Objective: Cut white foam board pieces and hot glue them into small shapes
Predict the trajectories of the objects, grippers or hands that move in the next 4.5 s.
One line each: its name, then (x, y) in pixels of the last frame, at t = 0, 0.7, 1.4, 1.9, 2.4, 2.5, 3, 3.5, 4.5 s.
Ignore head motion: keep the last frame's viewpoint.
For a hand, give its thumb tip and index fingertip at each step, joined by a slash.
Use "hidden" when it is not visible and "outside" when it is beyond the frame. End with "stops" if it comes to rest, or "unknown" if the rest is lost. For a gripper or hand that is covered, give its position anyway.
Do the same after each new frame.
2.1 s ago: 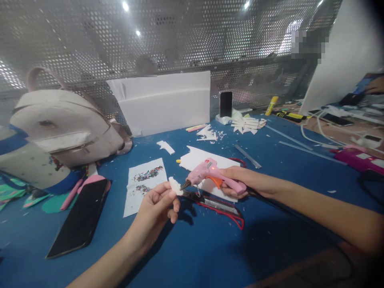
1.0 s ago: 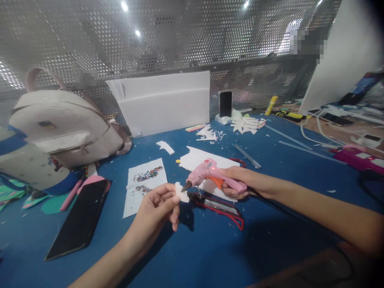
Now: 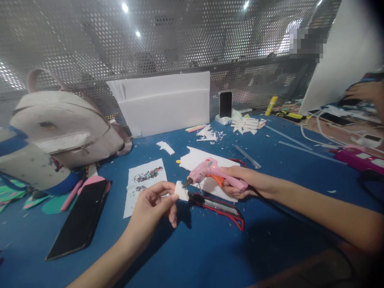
pink hot glue gun: (212, 170) (212, 169) (212, 168) (213, 168) (213, 168) (213, 168) (212, 169) (213, 169) (217, 163)
left hand: (182, 193)/(179, 194) (184, 197)/(180, 199) (184, 197)/(180, 200) (183, 196)/(178, 197) (180, 193)/(177, 193) (180, 193)/(177, 193) (180, 192)/(177, 192) (179, 193)/(177, 192) (175, 187)/(169, 188)
right hand: (217, 168)/(224, 189) (215, 168)/(226, 189) (217, 167)/(229, 188) (219, 167)/(231, 189) (218, 168)/(233, 189) (218, 168)/(235, 190) (217, 169)/(228, 190) (218, 169)/(227, 191) (222, 163)/(229, 182)

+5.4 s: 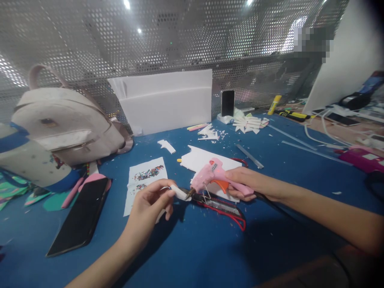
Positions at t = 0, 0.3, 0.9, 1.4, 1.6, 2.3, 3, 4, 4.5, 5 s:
pink hot glue gun: (216, 172) (216, 172) (216, 168) (217, 168) (218, 167) (219, 164) (216, 171) (215, 175) stops
small white foam board piece: (180, 193) (178, 191) (177, 190) (177, 190) (180, 195) (177, 196) (179, 197) (185, 207) (187, 211) (191, 215)
left hand: (176, 189)/(176, 189) (174, 188)/(175, 188) (174, 187)/(173, 188) (173, 188)/(172, 188) (176, 191)/(177, 192) (178, 192)/(176, 196) (184, 199)/(184, 201) (189, 211)/(185, 209) (191, 214)/(186, 212) (194, 218)/(188, 215)
right hand: (223, 174)/(231, 193) (223, 173)/(233, 193) (223, 168)/(229, 189) (224, 168)/(226, 188) (224, 167)/(220, 185) (224, 165)/(227, 186) (224, 171)/(230, 193) (223, 177)/(231, 197) stops

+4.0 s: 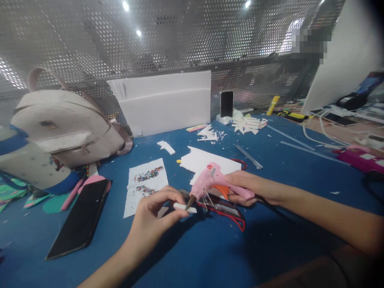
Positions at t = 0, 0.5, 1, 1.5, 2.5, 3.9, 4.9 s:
pink hot glue gun: (214, 176) (214, 177) (214, 177) (214, 177) (218, 171) (222, 159) (218, 172)
small white foam board piece: (185, 208) (187, 212) (191, 216) (192, 217) (178, 201) (175, 194) (181, 200)
left hand: (189, 212)/(184, 210) (191, 216)/(186, 214) (193, 219)/(188, 217) (195, 219)/(189, 218) (182, 204)/(178, 204) (180, 196)/(179, 191) (181, 203)/(180, 201)
right hand: (222, 178)/(230, 197) (223, 179)/(231, 198) (222, 180)/(229, 198) (223, 180)/(230, 198) (225, 173)/(236, 192) (229, 160)/(236, 181) (226, 173)/(226, 193)

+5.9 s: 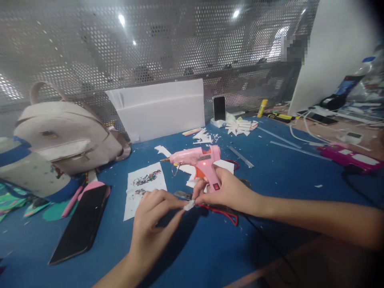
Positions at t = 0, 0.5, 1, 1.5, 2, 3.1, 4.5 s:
pink hot glue gun: (200, 158) (194, 160) (198, 157) (195, 161) (196, 159) (213, 128) (210, 157)
small white foam board piece: (190, 206) (188, 205) (188, 202) (187, 202) (185, 199) (187, 200) (178, 194)
left hand: (182, 208)/(187, 206) (183, 207)/(186, 207) (185, 205)/(186, 205) (185, 205)/(187, 205) (182, 204)/(182, 204) (183, 205)/(184, 205) (177, 198)/(177, 196)
right hand: (194, 203)/(198, 192) (192, 203)/(194, 191) (193, 197)/(197, 187) (192, 201)/(193, 194) (192, 197)/(195, 189) (204, 156)/(207, 149) (215, 156)/(227, 176)

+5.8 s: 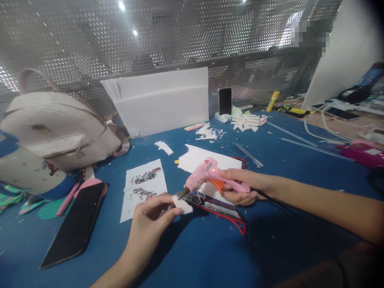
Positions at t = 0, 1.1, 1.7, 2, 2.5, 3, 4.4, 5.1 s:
small white foam board piece: (182, 205) (184, 207) (182, 206) (181, 206) (180, 206) (179, 205) (175, 201) (172, 199)
left hand: (181, 207)/(181, 207) (183, 209)/(181, 208) (181, 208)/(179, 207) (181, 207)/(179, 208) (180, 207)/(179, 206) (181, 207)/(179, 205) (177, 204)/(175, 204) (174, 201)/(173, 201)

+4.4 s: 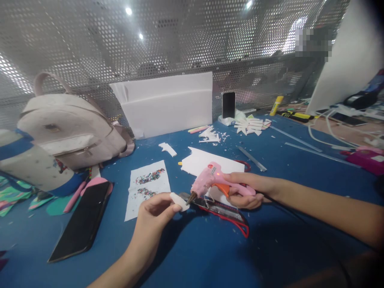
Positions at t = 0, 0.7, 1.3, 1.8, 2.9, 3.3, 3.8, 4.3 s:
pink hot glue gun: (215, 175) (215, 176) (216, 175) (215, 175) (268, 140) (278, 133) (278, 139) (278, 139)
small white foam board piece: (180, 202) (177, 199) (188, 206) (191, 210) (188, 204) (189, 205) (188, 204) (189, 207)
left hand: (181, 204)/(180, 204) (179, 201)/(177, 201) (185, 208)/(187, 207) (187, 210)/(189, 208) (186, 206)/(187, 207) (187, 207)/(188, 208) stops

